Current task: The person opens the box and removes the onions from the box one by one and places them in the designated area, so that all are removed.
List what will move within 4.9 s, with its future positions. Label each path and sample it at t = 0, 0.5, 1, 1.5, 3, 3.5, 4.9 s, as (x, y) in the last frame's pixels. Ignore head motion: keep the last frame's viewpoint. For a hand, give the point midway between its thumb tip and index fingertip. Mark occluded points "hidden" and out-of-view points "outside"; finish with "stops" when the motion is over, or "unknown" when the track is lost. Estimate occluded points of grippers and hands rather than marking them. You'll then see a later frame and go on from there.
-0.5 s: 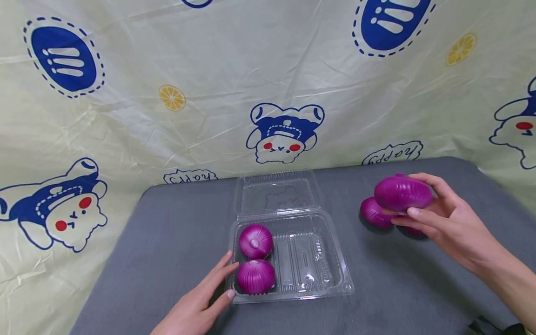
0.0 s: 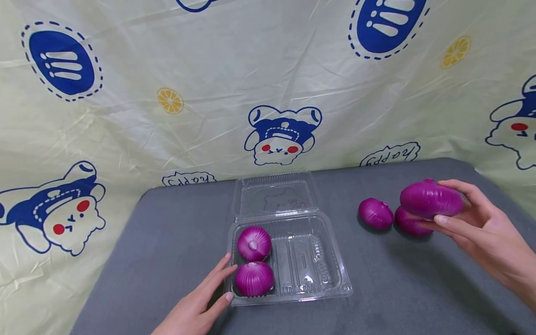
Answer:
purple onion: (431, 199) (450, 212) (463, 208) (463, 210) (457, 215) stops
right hand: (440, 200) (454, 210) (466, 206) (462, 207) (463, 211) (441, 205) (324, 245)

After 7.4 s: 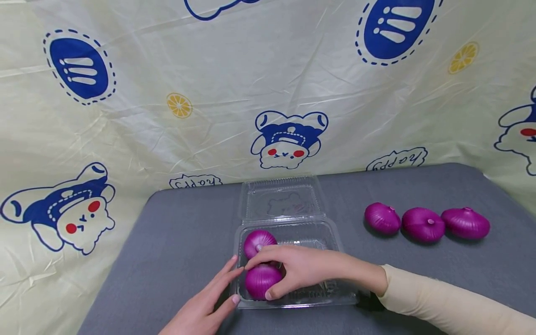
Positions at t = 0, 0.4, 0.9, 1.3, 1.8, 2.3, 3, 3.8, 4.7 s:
purple onion: (264, 282) (274, 281) (283, 275) (294, 270) (314, 265) (340, 261) (375, 258) (396, 257) (400, 253)
right hand: (266, 280) (279, 281) (286, 274) (298, 271) (320, 266) (347, 261) (376, 258) (396, 258) (403, 252)

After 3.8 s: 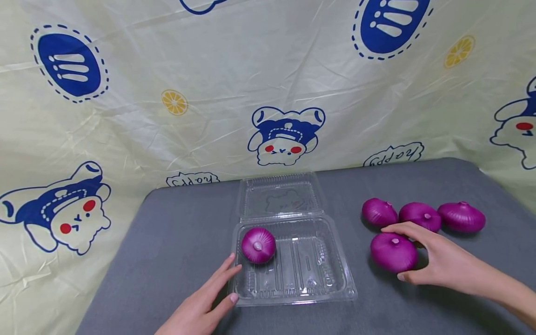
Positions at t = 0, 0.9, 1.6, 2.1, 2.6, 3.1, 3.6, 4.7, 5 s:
right hand: (394, 253) (400, 247) (405, 248) (411, 239) (375, 248) (341, 253) (310, 257) (267, 246) (266, 251)

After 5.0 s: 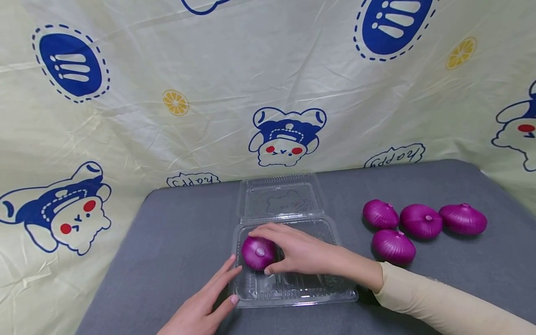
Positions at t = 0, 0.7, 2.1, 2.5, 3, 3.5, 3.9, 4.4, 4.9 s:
purple onion: (259, 252) (259, 266) (279, 258) (291, 264) (317, 261) (349, 254) (373, 251) (402, 246) (434, 241)
right hand: (266, 253) (263, 269) (284, 259) (296, 265) (324, 262) (355, 255) (376, 254) (404, 248) (432, 241)

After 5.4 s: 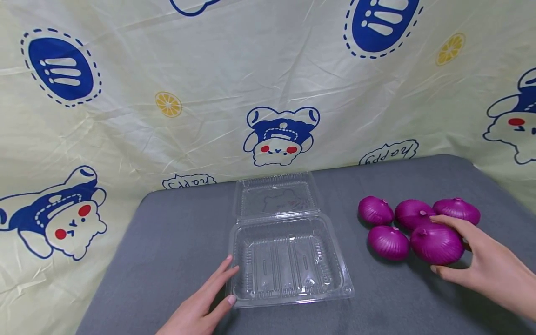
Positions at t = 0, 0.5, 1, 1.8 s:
right hand: (434, 243) (440, 253) (441, 250) (437, 246)

